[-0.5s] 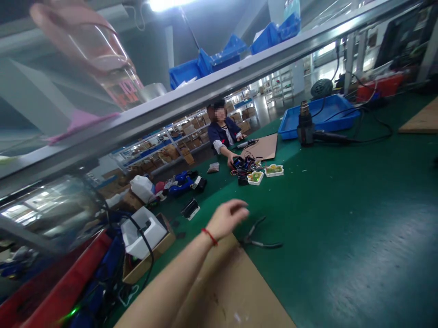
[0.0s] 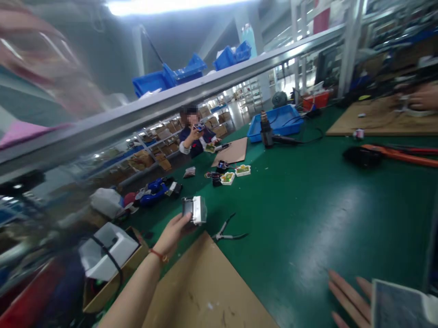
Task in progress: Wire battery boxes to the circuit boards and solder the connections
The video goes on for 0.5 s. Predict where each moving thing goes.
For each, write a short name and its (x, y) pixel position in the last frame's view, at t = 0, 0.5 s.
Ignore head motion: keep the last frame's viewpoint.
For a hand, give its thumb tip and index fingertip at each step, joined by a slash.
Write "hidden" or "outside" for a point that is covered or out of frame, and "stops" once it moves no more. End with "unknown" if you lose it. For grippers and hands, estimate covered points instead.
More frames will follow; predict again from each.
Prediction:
black and white toy camera assembly: (194, 210) outside

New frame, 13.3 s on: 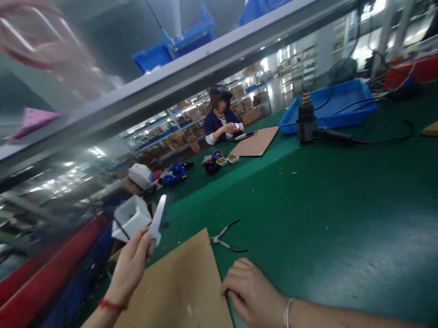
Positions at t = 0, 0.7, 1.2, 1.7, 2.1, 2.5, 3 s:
white plastic scraper: (157, 221) outside outside stops
left hand: (155, 232)/(159, 236) outside (172, 251)/(174, 244) (173, 249)/(174, 244) (170, 255)/(172, 249) (169, 251)/(169, 247) (169, 252)/(168, 247)
right hand: (230, 295)/(222, 296) (233, 295)/(230, 281) (156, 287)/(162, 279) (177, 264)/(176, 258) (192, 259)/(182, 256) stops

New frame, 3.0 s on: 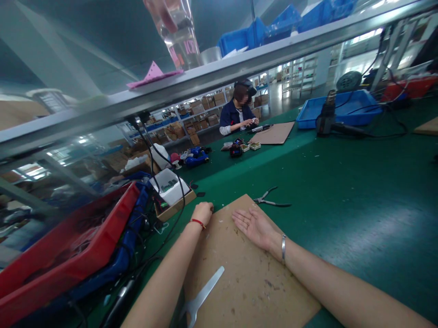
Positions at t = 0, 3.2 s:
left hand: (217, 210)/(214, 207) (263, 217)/(260, 218)
right hand: (247, 209)/(237, 210) (286, 215)/(285, 211)

